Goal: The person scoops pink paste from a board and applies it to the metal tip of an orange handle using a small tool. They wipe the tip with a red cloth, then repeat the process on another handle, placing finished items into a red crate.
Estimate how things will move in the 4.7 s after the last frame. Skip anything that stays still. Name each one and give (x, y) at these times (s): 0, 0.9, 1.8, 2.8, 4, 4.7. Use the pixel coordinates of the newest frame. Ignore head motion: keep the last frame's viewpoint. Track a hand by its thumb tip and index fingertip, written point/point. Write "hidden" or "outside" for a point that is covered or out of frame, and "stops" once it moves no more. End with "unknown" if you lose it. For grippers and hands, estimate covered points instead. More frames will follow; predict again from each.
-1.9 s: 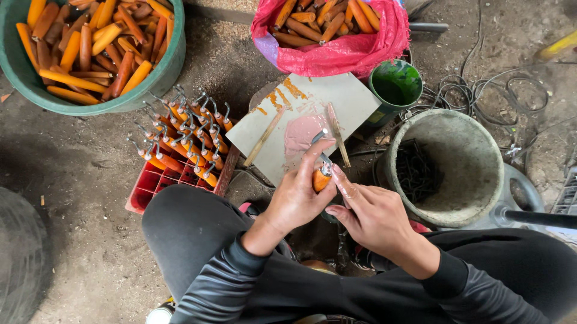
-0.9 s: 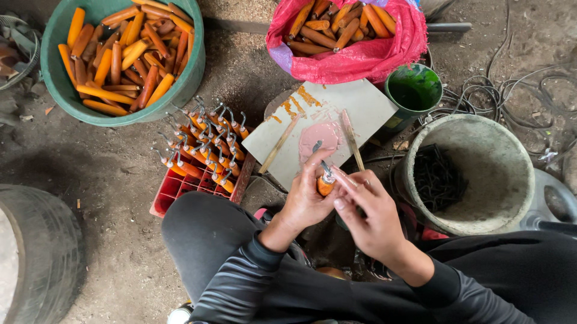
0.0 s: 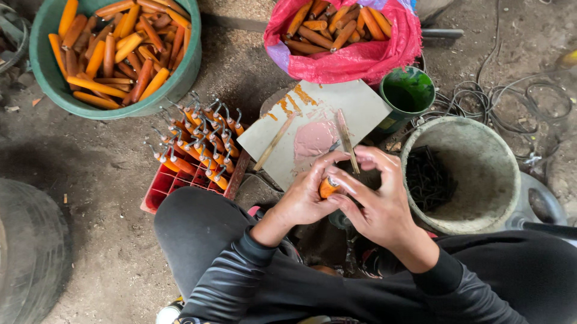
right hand: (335, 197)/(333, 173) (335, 193)/(332, 175) (337, 198)/(345, 170) stops

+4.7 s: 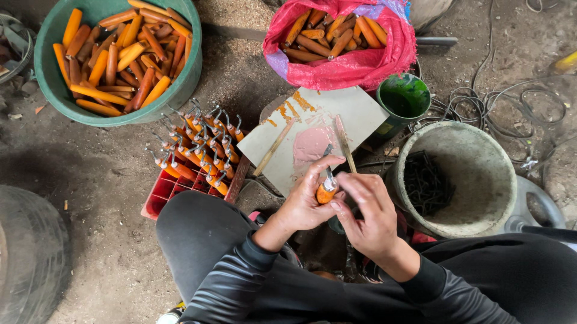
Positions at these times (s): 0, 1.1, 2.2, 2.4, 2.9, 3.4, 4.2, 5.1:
orange-handled tool with hooked metal tip: (325, 192) (324, 192) (327, 171) (319, 173) (353, 196) (350, 199) (356, 206) (376, 215)
red cloth: (423, 238) (423, 238) (460, 297) (447, 290) (446, 277) (440, 282) (432, 296) (420, 247)
left hand: (343, 200)/(338, 158) (339, 198)/(339, 158) (344, 173)/(335, 146) (335, 175)/(326, 144) (367, 195)/(359, 165) (365, 195)/(358, 168) (370, 203)/(364, 176) (384, 218)/(388, 190)
right hand: (334, 199)/(341, 175) (331, 205)/(334, 181) (437, 295)/(460, 309) (436, 295)/(450, 313) (431, 287)/(427, 284) (442, 303)/(451, 295) (436, 315)/outside (412, 241)/(399, 219)

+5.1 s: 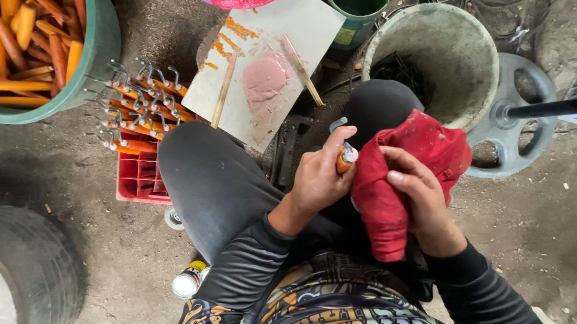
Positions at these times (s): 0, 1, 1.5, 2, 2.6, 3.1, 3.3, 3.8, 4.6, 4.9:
orange-handled tool with hooked metal tip: (345, 159) (369, 160) (365, 169) (363, 177) (350, 169) (354, 171) (354, 170) (356, 169) (356, 173) (359, 174)
left hand: (356, 158)/(352, 127) (363, 169)/(375, 135) (367, 169)/(375, 138) (369, 179)/(377, 146) (366, 174)/(367, 139) (362, 178)/(370, 138) (364, 175)/(368, 135) (367, 174)/(370, 133) (366, 177)/(371, 139) (373, 173)/(374, 139)
right hand: (393, 175)/(378, 151) (368, 171)/(378, 159) (379, 181)/(379, 165) (381, 180)/(380, 171) (397, 172)/(393, 162) (382, 170)/(378, 160) (381, 164)/(399, 152) (367, 177)/(374, 159) (376, 173)/(375, 166) (405, 158)/(397, 154)

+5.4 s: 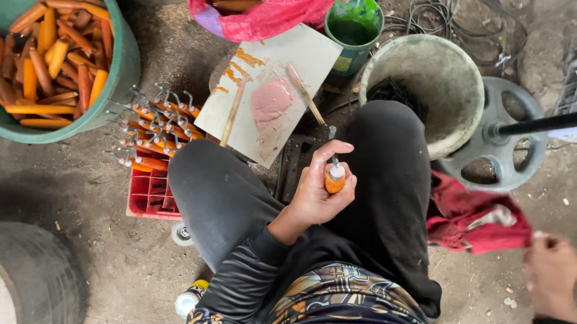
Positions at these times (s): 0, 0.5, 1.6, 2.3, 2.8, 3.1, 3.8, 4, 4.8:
orange-handled tool with hooked metal tip: (334, 179) (277, 141) (257, 123) (246, 132) (251, 124) (257, 121) (250, 124) (251, 124) (250, 116)
left hand: (355, 180)/(346, 145) (294, 130)/(273, 91) (258, 107)/(236, 76) (256, 121)/(231, 92) (241, 109)/(201, 64) (177, 102)/(169, 85) (237, 107)/(219, 77) (237, 106)/(221, 76) (196, 96)/(193, 79)
right hand: (537, 231)/(531, 243) (412, 165)/(413, 153) (267, 141)/(262, 139) (271, 134)/(255, 146) (269, 132)/(249, 141) (251, 155)/(257, 148) (248, 153)/(250, 144) (246, 151)/(244, 137) (242, 142)/(250, 137)

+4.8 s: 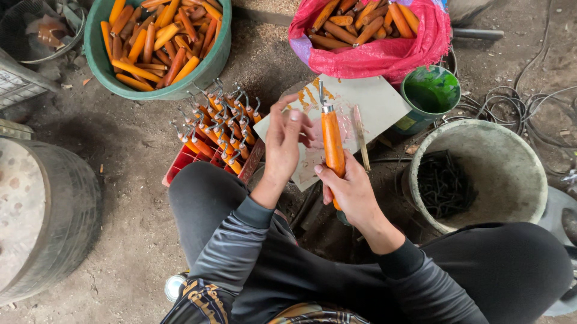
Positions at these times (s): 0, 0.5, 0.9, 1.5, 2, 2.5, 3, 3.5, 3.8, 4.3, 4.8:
orange-handled tool with hooked metal tip: (333, 146) (313, 165) (312, 166) (320, 170) (325, 172) (320, 170) (321, 171) (322, 167) (325, 160) stops
left hand: (296, 113)/(296, 98) (328, 146)/(314, 122) (329, 155)/(312, 131) (344, 171)/(324, 141) (347, 162)/(332, 137) (340, 157)/(319, 134) (336, 152)/(321, 134) (335, 141)/(321, 125) (324, 134)/(304, 98) (272, 108)/(282, 107) (277, 111)/(290, 113)
right hand: (317, 166)/(324, 164) (321, 173)/(309, 166) (327, 177)/(309, 166) (337, 179)/(314, 183) (343, 171)/(317, 190) (335, 167)/(313, 176) (339, 164)/(314, 180) (337, 158)/(315, 174) (318, 165)/(313, 165) (311, 171)/(318, 168) (315, 165)/(321, 168)

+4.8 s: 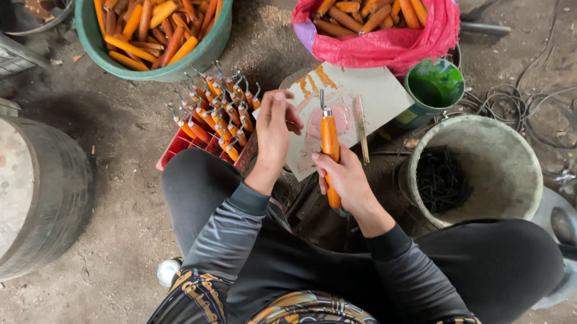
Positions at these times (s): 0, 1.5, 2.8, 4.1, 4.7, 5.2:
orange-handled tool with hooked metal tip: (330, 149) (335, 159) (322, 155) (325, 162) (327, 164) (329, 165)
left hand: (278, 96)/(291, 99) (356, 162)/(343, 127) (342, 153)/(328, 126) (344, 163)/(330, 131) (345, 166)/(335, 129) (347, 167)/(338, 132)
right hand: (315, 154)/(321, 158) (341, 169)/(348, 145) (448, 51)/(462, 44) (336, 178)/(340, 150) (332, 182)/(329, 159) (339, 178)/(337, 159)

